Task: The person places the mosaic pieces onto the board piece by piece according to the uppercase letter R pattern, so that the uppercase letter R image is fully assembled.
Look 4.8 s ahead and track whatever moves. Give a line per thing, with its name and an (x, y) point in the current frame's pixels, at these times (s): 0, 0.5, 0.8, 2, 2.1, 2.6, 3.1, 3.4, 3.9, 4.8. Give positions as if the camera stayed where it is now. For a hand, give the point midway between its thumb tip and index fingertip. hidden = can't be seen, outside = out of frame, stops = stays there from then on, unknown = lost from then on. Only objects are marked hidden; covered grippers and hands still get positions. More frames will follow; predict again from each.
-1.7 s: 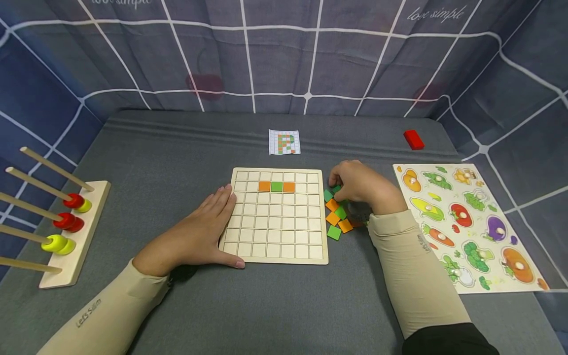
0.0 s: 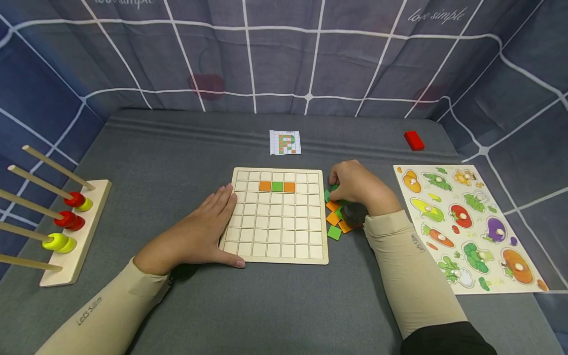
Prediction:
dark green quarter-circle tile: (334, 188) (334, 185) (330, 183) (304, 187) stops
right hand: (331, 191) (330, 187) (326, 186) (300, 188) (299, 188) stops

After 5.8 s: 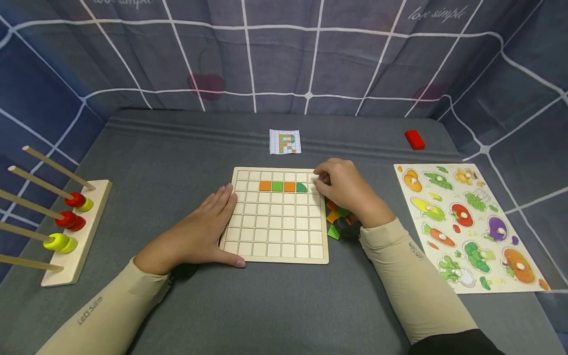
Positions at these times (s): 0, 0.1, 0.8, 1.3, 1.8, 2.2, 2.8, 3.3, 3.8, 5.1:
light green square tile: (361, 191) (361, 191) (361, 191) (361, 191) (359, 190) (359, 190) (359, 189) (356, 185) (341, 186) (305, 198)
right hand: (313, 178) (317, 177) (347, 183) (352, 190) (355, 193) (356, 193) (356, 192) (352, 189) (335, 189) (305, 200)

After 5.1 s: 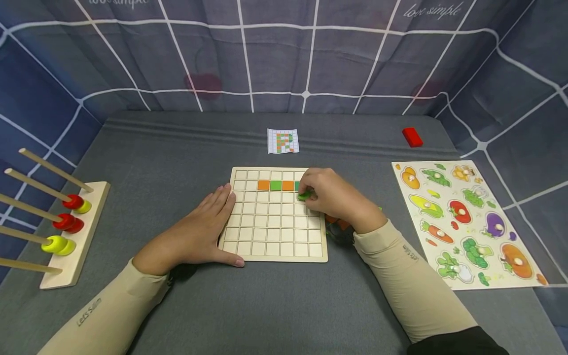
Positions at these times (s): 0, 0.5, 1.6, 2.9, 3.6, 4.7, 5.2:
right hand: (304, 198) (300, 199) (298, 201) (313, 186) (320, 185) (324, 194) (323, 194)

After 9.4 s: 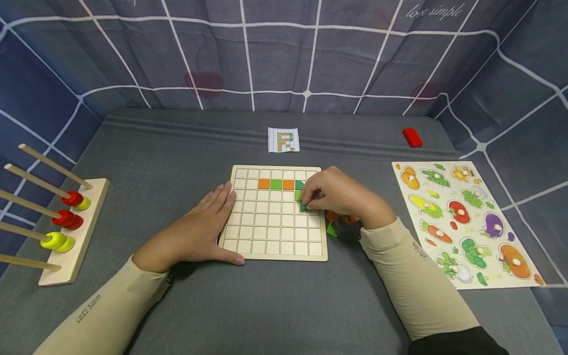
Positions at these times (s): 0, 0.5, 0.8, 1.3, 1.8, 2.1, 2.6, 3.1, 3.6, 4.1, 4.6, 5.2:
right hand: (304, 208) (301, 210) (300, 209) (299, 210) (297, 211) (297, 211) (297, 210) (303, 203) (318, 193) (334, 186) (343, 190) (349, 193)

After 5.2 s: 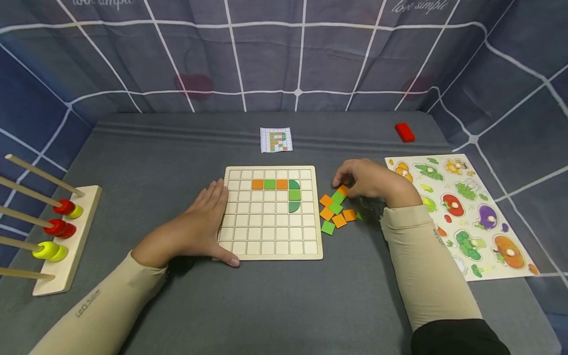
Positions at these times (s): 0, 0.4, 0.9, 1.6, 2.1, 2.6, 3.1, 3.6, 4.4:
orange square tile: (343, 190) (342, 190) (341, 186) (327, 180) (302, 191) (290, 198) (285, 204) stops
right hand: (343, 191) (341, 191) (341, 188) (326, 182) (300, 194) (287, 201) (281, 206) stops

